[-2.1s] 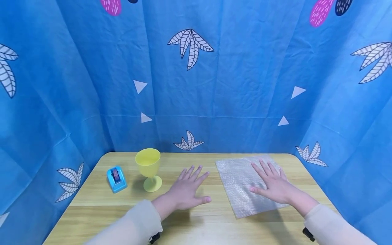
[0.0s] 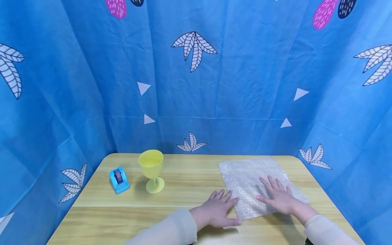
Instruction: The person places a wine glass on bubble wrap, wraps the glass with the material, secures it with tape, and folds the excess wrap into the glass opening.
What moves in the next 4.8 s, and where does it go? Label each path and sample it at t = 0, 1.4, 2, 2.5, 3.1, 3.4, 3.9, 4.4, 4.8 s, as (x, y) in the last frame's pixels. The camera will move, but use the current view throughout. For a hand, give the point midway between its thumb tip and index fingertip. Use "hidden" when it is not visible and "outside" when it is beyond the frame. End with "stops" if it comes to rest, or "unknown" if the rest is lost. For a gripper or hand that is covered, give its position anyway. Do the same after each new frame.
clear bubble wrap sheet: (258, 186) (258, 186) (254, 188) (252, 188) (247, 189) (245, 188) (240, 189) (235, 188) (231, 187)
right hand: (257, 187) (262, 195) (265, 194) (266, 195) (261, 196) (259, 197) (254, 197) (249, 198) (245, 198)

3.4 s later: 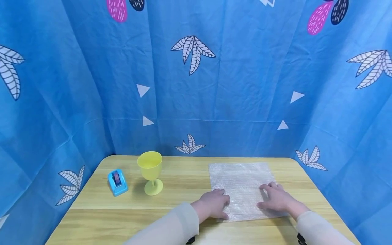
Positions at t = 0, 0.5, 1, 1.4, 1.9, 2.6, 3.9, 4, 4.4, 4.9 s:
clear bubble wrap sheet: (243, 189) (238, 189) (232, 189) (228, 188) (223, 188) (217, 187) (213, 189) stops
left hand: (226, 214) (222, 210) (215, 210) (211, 209) (204, 209) (197, 208) (193, 207) stops
right hand: (257, 198) (252, 198) (247, 199) (243, 199) (237, 199) (231, 198) (227, 200) stops

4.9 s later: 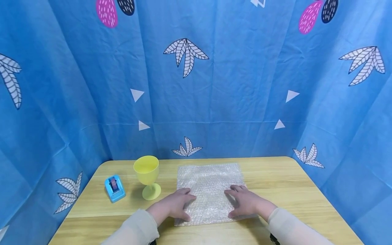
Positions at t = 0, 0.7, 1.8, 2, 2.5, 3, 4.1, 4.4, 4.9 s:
left hand: (191, 210) (190, 210) (189, 209) (188, 208) (185, 201) (179, 183) (152, 166) (146, 167) (142, 170)

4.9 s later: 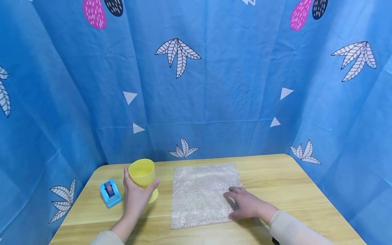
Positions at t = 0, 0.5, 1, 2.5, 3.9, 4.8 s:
yellow plastic wine glass: (144, 178) (143, 179) (144, 179) (149, 177) (169, 174) (179, 182)
left hand: (137, 174) (142, 177) (149, 183) (151, 186) (171, 187) (180, 196)

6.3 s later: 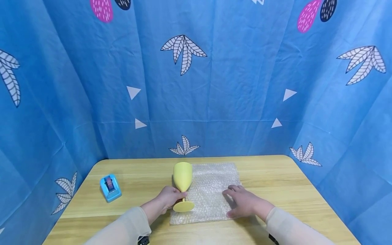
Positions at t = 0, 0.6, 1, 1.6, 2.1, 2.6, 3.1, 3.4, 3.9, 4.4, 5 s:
left hand: (182, 198) (183, 198) (182, 198) (183, 197) (183, 197) (184, 197) (181, 194) (175, 187) (168, 176) (168, 180) (173, 179)
right hand: (223, 205) (221, 200) (213, 186) (195, 175) (189, 168) (186, 169) (186, 170) stops

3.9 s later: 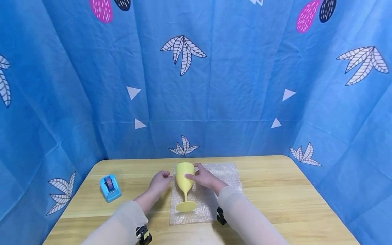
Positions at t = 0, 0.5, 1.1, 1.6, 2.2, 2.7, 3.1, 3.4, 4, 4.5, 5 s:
left hand: (168, 176) (168, 180) (173, 179) (174, 178) (172, 176) (173, 174) (175, 174) (175, 172) (179, 172) (181, 172) (184, 172)
right hand: (186, 171) (186, 171) (188, 172) (191, 172) (190, 175) (191, 174) (189, 173) (191, 172) (193, 172) (194, 173) (196, 174)

